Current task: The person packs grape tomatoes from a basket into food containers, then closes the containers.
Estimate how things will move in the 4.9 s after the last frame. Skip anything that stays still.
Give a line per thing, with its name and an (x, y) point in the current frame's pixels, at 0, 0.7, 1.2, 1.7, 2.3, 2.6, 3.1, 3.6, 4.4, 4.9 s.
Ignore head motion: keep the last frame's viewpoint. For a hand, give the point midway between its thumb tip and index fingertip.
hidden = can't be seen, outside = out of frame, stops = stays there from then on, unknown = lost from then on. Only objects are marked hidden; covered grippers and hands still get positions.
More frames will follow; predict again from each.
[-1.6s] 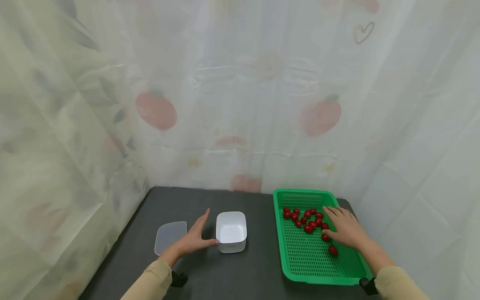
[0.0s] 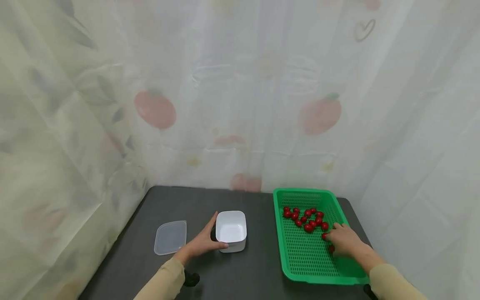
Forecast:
red grape tomato: (331, 248) (331, 250) hidden hidden (319, 235) (300, 222) (273, 216) (246, 217) (230, 226) (229, 239)
right hand: (328, 250) (331, 252) (330, 252) (329, 253) (314, 239) (295, 225) (267, 218) (240, 220) (224, 229) (222, 233)

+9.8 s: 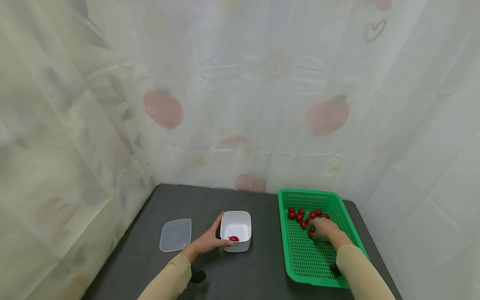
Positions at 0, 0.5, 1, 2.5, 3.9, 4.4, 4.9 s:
red grape tomato: (311, 234) (312, 231) (306, 220) (260, 214) (240, 222) (239, 225) (243, 228)
right hand: (307, 235) (307, 231) (301, 220) (254, 214) (234, 223) stops

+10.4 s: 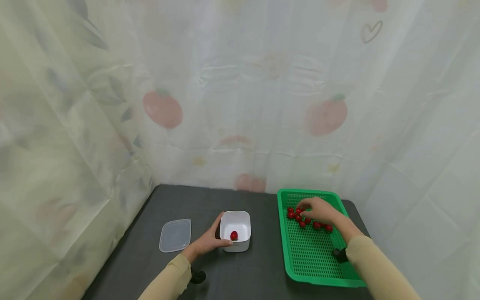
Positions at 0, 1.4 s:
red grape tomato: (302, 214) (251, 212)
right hand: (294, 213) (245, 212)

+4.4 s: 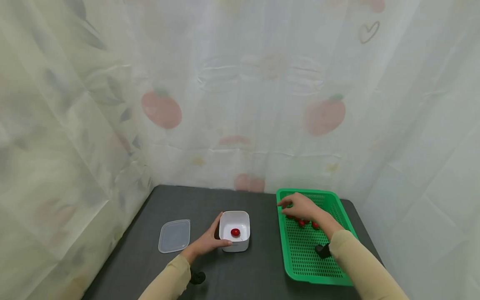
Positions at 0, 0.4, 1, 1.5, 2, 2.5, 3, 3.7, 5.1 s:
red grape tomato: (316, 225) (316, 225) (316, 225) (315, 225) (314, 226) (313, 226) (313, 231) (310, 214) (276, 206)
right hand: (275, 210) (289, 211) (304, 219) (309, 223) (310, 229) (309, 230) (311, 233) (305, 217) (270, 207)

